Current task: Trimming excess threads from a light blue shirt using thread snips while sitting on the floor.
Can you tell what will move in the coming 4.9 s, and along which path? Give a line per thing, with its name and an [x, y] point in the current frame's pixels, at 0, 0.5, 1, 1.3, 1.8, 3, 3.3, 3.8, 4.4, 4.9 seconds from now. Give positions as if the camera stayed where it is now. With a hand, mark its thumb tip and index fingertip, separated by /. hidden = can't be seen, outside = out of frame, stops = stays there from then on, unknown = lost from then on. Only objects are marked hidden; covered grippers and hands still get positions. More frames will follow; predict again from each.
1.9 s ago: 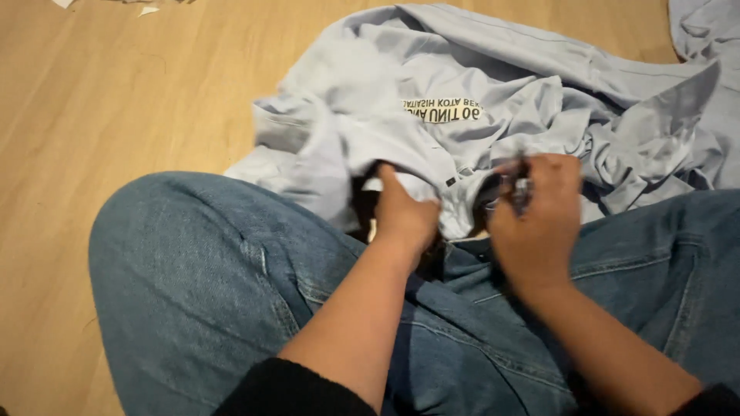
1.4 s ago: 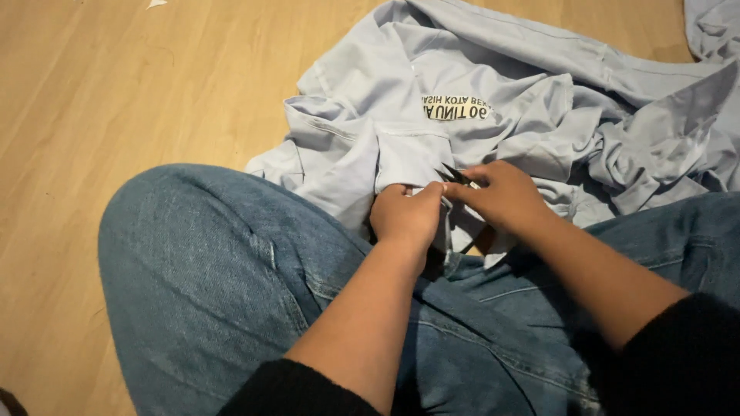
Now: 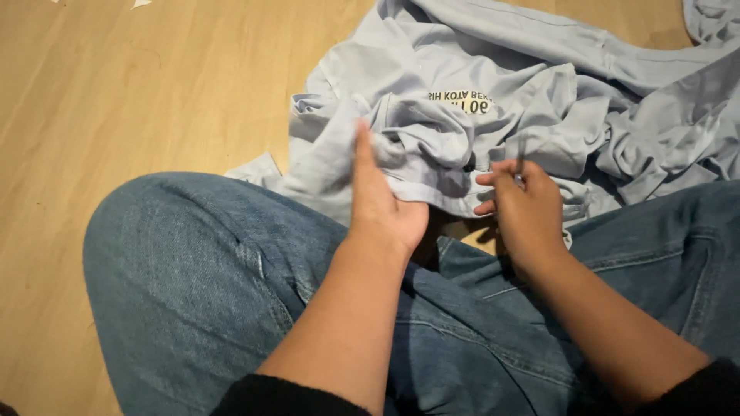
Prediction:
metal thread snips: [519, 176] [485, 197] [506, 185] [504, 189] [511, 193] [505, 182] [513, 193] [517, 195] [556, 158] [476, 160]
left hand: [359, 119]/[401, 121] [379, 152]/[372, 167] [440, 161]/[418, 161] [395, 145]/[387, 162] [481, 193]/[442, 189] [430, 177]/[436, 145] [470, 178]/[454, 158] [412, 157]/[423, 161] [410, 193]/[422, 135] [400, 150]/[401, 166]
right hand: [499, 170]/[494, 172] [464, 169]/[461, 173] [483, 173]/[484, 181] [466, 181]/[468, 173] [481, 176]/[472, 161] [482, 169]/[474, 176] [484, 169]/[474, 178] [498, 171]/[490, 181] [533, 140]/[523, 153] [448, 166]/[460, 163]

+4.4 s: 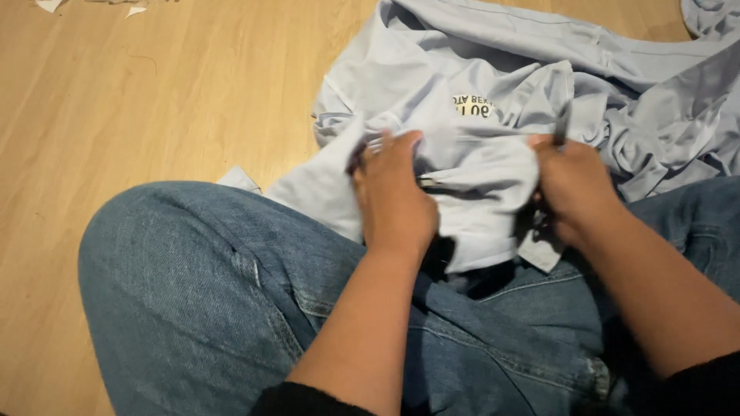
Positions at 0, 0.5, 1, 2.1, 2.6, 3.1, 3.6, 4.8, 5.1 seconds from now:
metal thread snips: [555, 156] [474, 161] [491, 180] [607, 154] [478, 202] [472, 200] [508, 159] [529, 158] [503, 171]
left hand: [407, 195]/[418, 137] [396, 152]/[398, 168] [406, 175]/[402, 178] [370, 158]/[385, 176] [410, 208]/[406, 211] [407, 202]/[409, 165] [425, 171]/[418, 165] [471, 211]/[444, 175] [469, 201]/[461, 209]
right hand: [531, 138]/[522, 152] [445, 167]/[458, 164] [454, 186]/[464, 185] [588, 142]/[582, 141] [449, 224]/[462, 200] [466, 212]/[466, 194] [483, 158]/[481, 164] [507, 138]/[492, 144] [479, 179]/[491, 175]

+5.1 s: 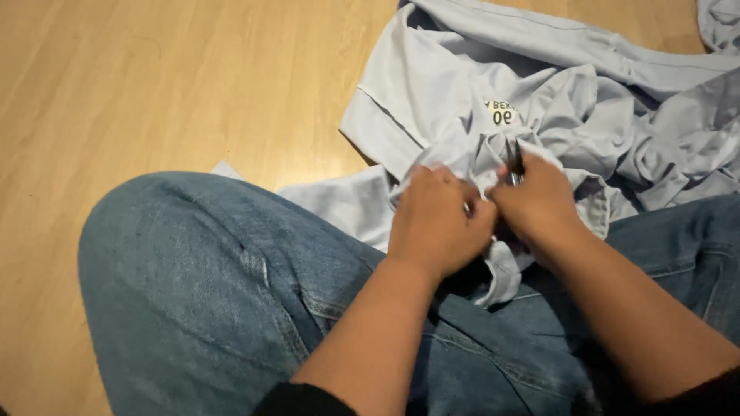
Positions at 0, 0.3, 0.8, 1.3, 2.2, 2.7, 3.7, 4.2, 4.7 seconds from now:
metal thread snips: [516, 173] [535, 193] [517, 192] [522, 183] [493, 214] [483, 197] [524, 196] [524, 200] [558, 184]
left hand: [486, 202]/[475, 210] [448, 200]/[441, 171] [440, 177]/[440, 188] [369, 189]/[371, 189] [374, 166]/[373, 183] [423, 156]/[425, 156] [381, 184]/[348, 184] [352, 172]/[348, 172] [469, 203]/[509, 184]
right hand: [491, 180]/[503, 177] [521, 190]/[520, 190] [485, 168]/[495, 161] [497, 174]/[490, 167] [487, 229]/[472, 220] [474, 216]/[447, 195] [503, 191]/[496, 161] [502, 196]/[493, 167] [544, 134]/[521, 156]

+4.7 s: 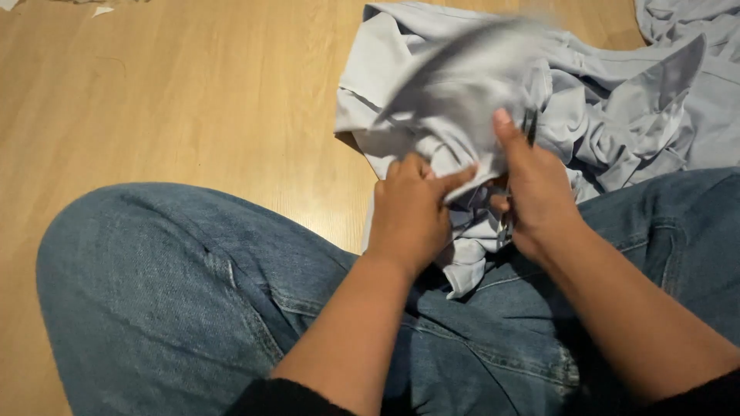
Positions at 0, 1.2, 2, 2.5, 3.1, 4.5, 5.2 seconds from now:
metal thread snips: [518, 173] [527, 188] [497, 167] [506, 182] [533, 194] [514, 214] [542, 183]
left hand: [439, 199]/[475, 177] [391, 156]/[377, 151] [418, 176]/[419, 173] [393, 141]/[399, 170] [364, 155]/[368, 169] [457, 173]/[460, 169] [443, 173]/[443, 172]
right hand: [499, 126]/[484, 150] [497, 165]/[488, 156] [447, 175]/[465, 129] [466, 164]/[477, 143] [508, 152]/[526, 180] [486, 166]/[486, 182] [573, 143]/[516, 182]

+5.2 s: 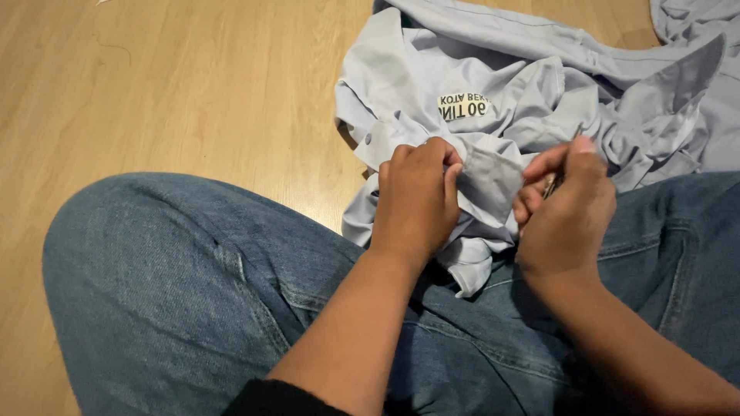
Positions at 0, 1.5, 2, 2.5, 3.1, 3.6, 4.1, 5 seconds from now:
metal thread snips: [555, 183] [504, 223] [502, 226] [504, 229] [497, 188] [534, 130] [537, 137] [508, 147]
left hand: [452, 171]/[452, 170] [453, 177]/[460, 178] [460, 175]/[459, 180] [458, 177]/[458, 183] [388, 159]/[383, 140] [449, 165]/[407, 116] [430, 123]/[431, 157] [425, 123]/[404, 166]
right hand: [588, 142]/[528, 181] [485, 171]/[459, 212] [481, 176]/[464, 209] [482, 179]/[467, 208] [453, 204]/[501, 165] [501, 127]/[504, 119] [505, 137]/[521, 169] [456, 159]/[477, 142]

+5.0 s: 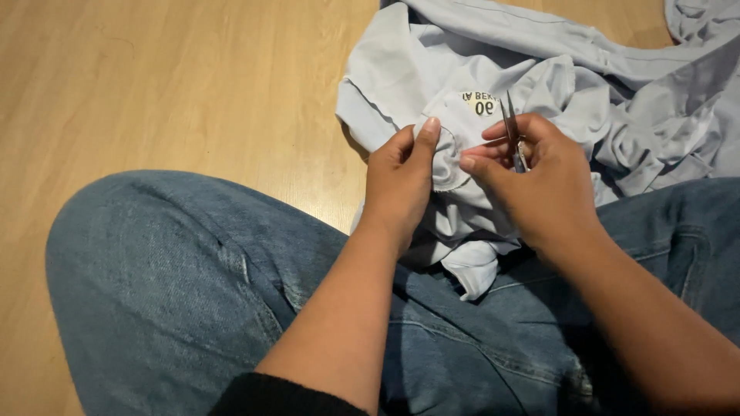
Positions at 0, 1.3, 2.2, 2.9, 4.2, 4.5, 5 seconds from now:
metal thread snips: [517, 148] [577, 151] [565, 187] [530, 148] [540, 141] [554, 157] [577, 174]
left hand: [432, 122]/[410, 166] [423, 143]/[421, 177] [383, 135]/[381, 180] [423, 133]/[424, 169] [452, 146]/[440, 155] [430, 167]/[454, 170] [415, 181]/[429, 151]
right hand: [464, 160]/[485, 143] [537, 130]/[541, 140] [530, 164]/[547, 157] [473, 153]/[500, 148] [483, 136]/[524, 148] [493, 141]/[531, 155] [541, 195]/[567, 161]

